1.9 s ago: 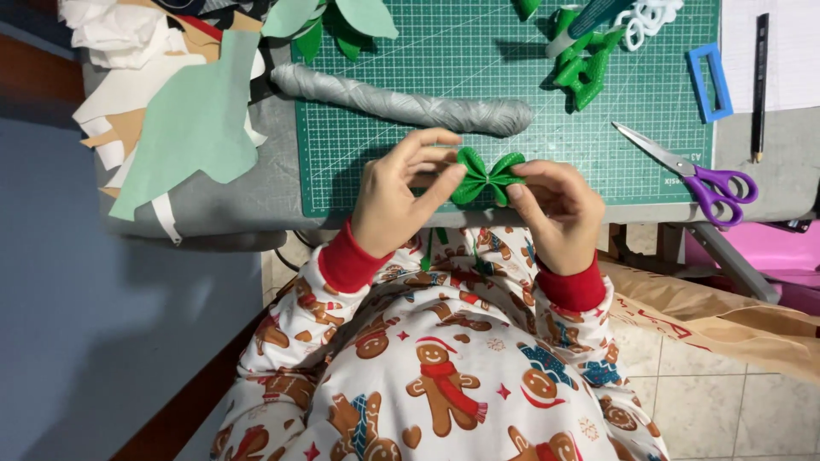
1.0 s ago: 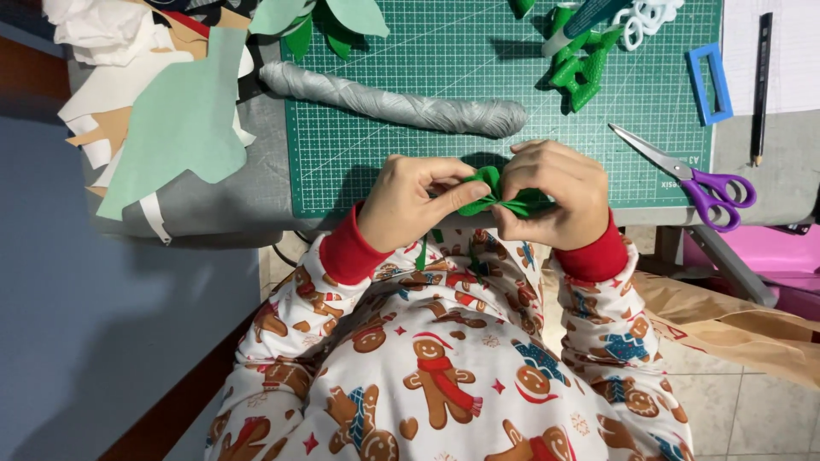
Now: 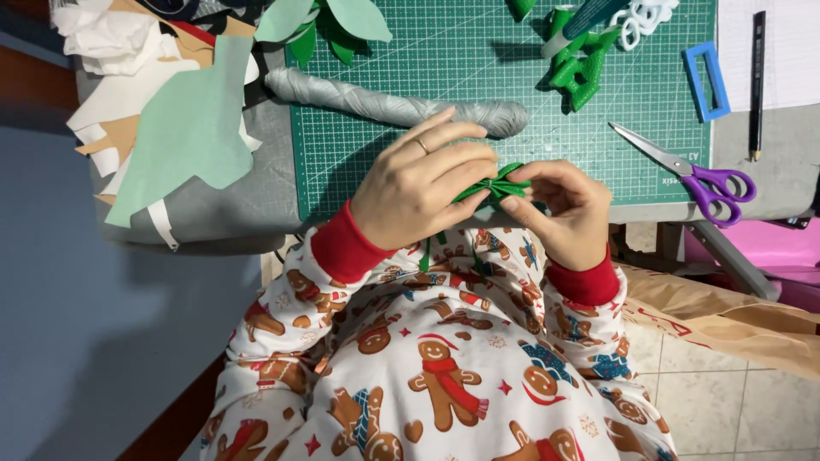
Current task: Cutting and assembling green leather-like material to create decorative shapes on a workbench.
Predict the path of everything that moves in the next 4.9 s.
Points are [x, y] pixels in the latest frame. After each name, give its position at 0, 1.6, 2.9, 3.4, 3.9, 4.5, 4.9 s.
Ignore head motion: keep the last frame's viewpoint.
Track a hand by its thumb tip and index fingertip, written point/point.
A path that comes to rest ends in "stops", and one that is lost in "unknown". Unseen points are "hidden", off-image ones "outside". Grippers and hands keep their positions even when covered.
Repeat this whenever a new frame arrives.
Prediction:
green pleated bow: [493, 186] [487, 185] outside stops
grey thread skein: [395, 108] [395, 108] [398, 75] hidden hidden hidden hidden
mint green leather scrap: [186, 131] [186, 131] [186, 131] [186, 131] [186, 131] [119, 88] [405, 166]
left hand: [491, 182]/[496, 164] [494, 191]/[498, 176] [408, 73]/[404, 51] unknown
right hand: [504, 200]/[518, 175] [511, 173]/[516, 172] outside [572, 197]/[547, 197] [540, 219]/[530, 224] [518, 213]/[510, 212] [558, 180]/[564, 133]

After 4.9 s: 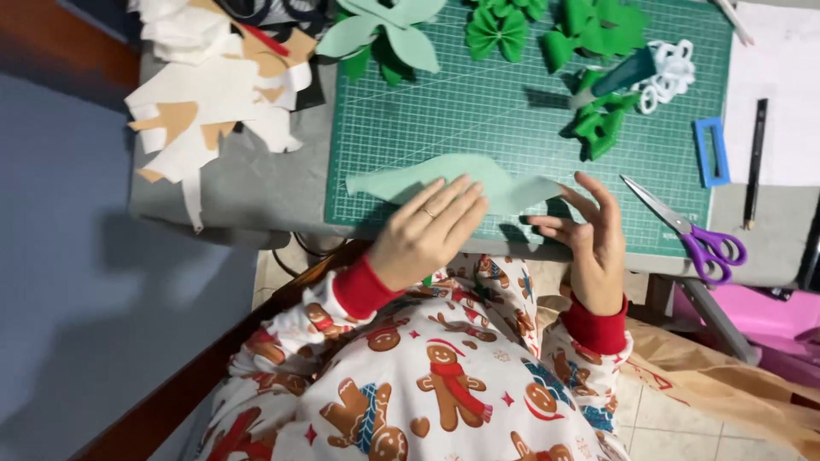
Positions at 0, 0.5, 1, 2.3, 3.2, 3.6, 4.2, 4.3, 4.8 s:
mint green leather scrap: [448, 186] [486, 173] [484, 198] stops
blue rectangular template: [711, 152] [711, 152] [778, 166] [435, 177] stops
left hand: [469, 212]/[480, 196] [466, 237]/[491, 214] [460, 243]/[482, 223] [488, 269]/[487, 222] [432, 185]/[417, 158] stops
right hand: [573, 220]/[582, 180] [728, 181]/[761, 156] [754, 199]/[804, 181] [455, 183]/[453, 161] [458, 188]/[475, 143] [460, 188]/[481, 139] [456, 191]/[480, 139] stops

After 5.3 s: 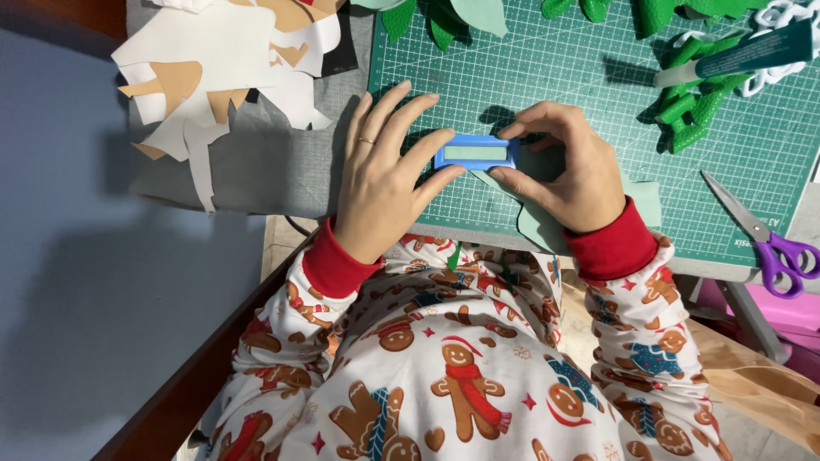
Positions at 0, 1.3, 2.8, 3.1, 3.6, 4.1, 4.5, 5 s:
blue rectangular template: [477, 152] [480, 156] [478, 153] [477, 158] [483, 153] [520, 158] stops
black pencil: hidden outside [552, 179] [606, 174] [599, 199] [597, 197] [598, 179] [598, 180]
left hand: [461, 167]/[451, 139] [480, 169]/[475, 145] [465, 172]/[470, 145] [475, 171]/[471, 148] [483, 167]/[474, 147] [518, 176]/[513, 147] stops
right hand: [494, 176]/[528, 116] outside [481, 176]/[513, 170] [534, 171]/[561, 167] [570, 189]/[560, 175] [567, 191]/[577, 175] [548, 180]/[566, 137] [547, 181]/[566, 141]

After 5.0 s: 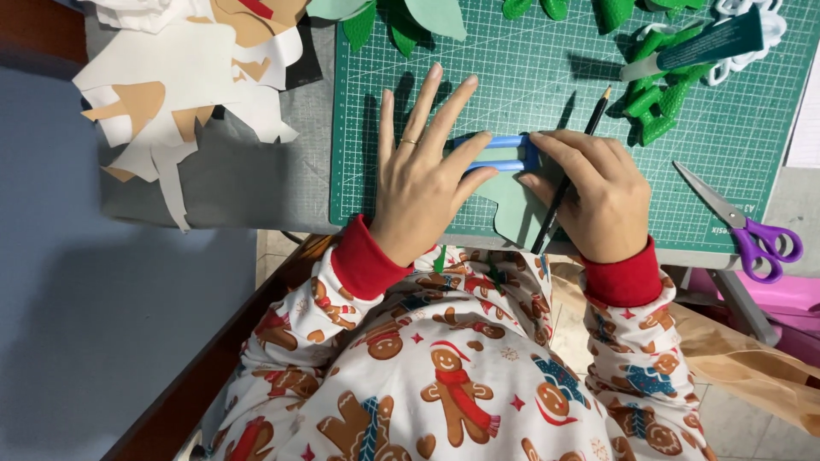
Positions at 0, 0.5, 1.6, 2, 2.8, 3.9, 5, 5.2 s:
black pencil: [571, 172] [575, 177] [576, 175] [576, 175] [655, 198] [570, 189] [633, 144] [617, 179]
right hand: [521, 175]/[535, 134] [524, 180]/[545, 141] [526, 180]/[546, 139] [525, 181]/[547, 140] [669, 225]/[607, 172] [511, 170]/[537, 165] [555, 144]/[596, 133] [557, 164]/[585, 158]

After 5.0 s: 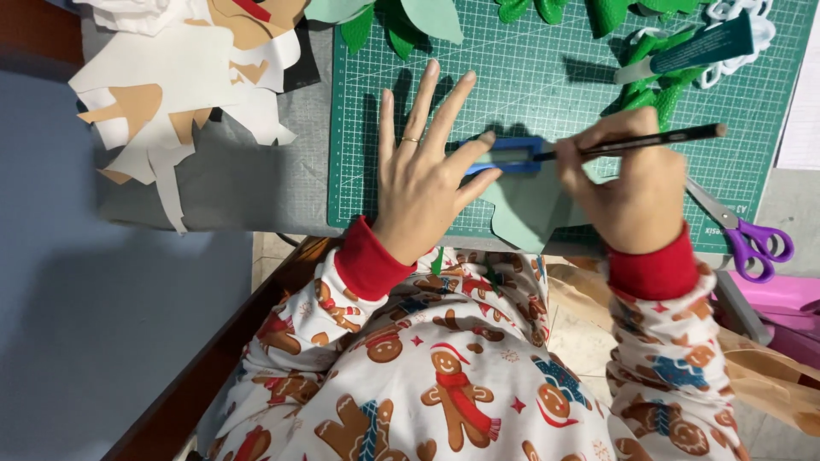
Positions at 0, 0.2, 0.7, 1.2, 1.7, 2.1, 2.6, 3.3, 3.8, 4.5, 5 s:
blue rectangular template: [501, 155] [500, 154] [521, 155] [541, 152] stops
black pencil: [628, 143] [612, 178] [613, 210] [611, 214] [612, 215] [610, 216] [612, 215] [650, 181] [637, 214] [655, 186] [622, 191]
left hand: [497, 168]/[489, 147] [494, 170]/[491, 145] [521, 170]/[515, 144] [539, 167]/[531, 144] [541, 171]/[537, 147] [542, 171]/[536, 149] [541, 172]/[536, 147] [533, 173]/[535, 144] [543, 169]/[531, 146] [534, 173]/[534, 147] [526, 175]/[534, 145]
right hand: [551, 144]/[591, 133] [553, 163]/[581, 158] [584, 205]/[573, 180] [585, 202]/[575, 185] [583, 204]/[575, 186] [583, 202]/[575, 186] [582, 201]/[574, 186] [571, 165]/[618, 162] [607, 195]/[610, 182] [588, 161]/[630, 166] [556, 163]/[593, 168]

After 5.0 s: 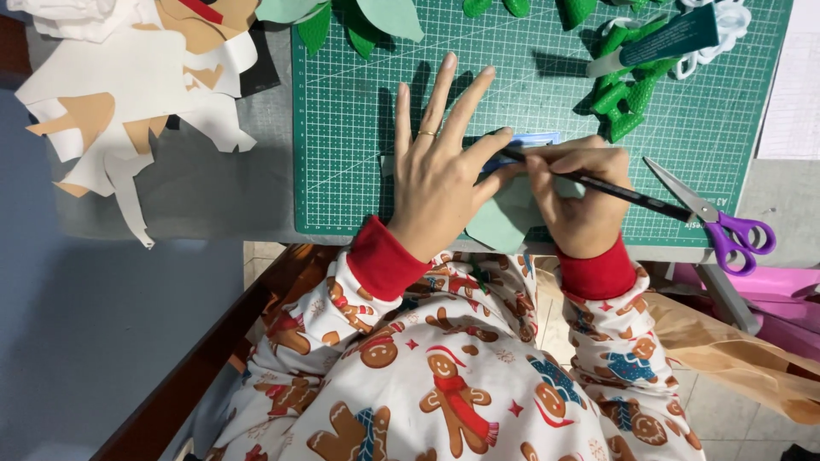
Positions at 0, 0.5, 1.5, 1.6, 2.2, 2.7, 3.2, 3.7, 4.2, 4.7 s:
mint green leather scrap: [511, 193] [511, 193] [511, 193] [511, 193] [511, 193] [509, 183] [492, 193] [498, 161] [497, 167] [497, 173]
blue rectangular template: [516, 149] [516, 148] [510, 138] [458, 121] [412, 109] [440, 84] [427, 88] [427, 88] [427, 88] hidden
black pencil: [598, 184] [631, 164] [739, 198] [796, 183] [798, 140] [798, 140] [798, 140] [798, 140] [798, 140] hidden
purple-handled scissors: [710, 215] [710, 215] [710, 215] [710, 215] [710, 215] [721, 217] [723, 262] [560, 293] [512, 347] [485, 339]
left hand: [504, 169]/[511, 138] [509, 166]/[510, 137] [515, 149]/[500, 121] [451, 138]/[443, 107] [416, 129]/[395, 95] [412, 160]/[405, 121] [397, 227]/[401, 229] [473, 264]/[471, 252] [469, 281]/[469, 274] [472, 284]/[473, 281]
right hand: [532, 157]/[569, 162] [556, 154]/[597, 149] [688, 171]/[740, 155] [772, 176]/[785, 154] [753, 210]/[777, 186] [741, 258]/[746, 205] [703, 258]/[734, 248] [503, 312]/[514, 292] [492, 384]/[491, 350] [467, 375]/[470, 350]

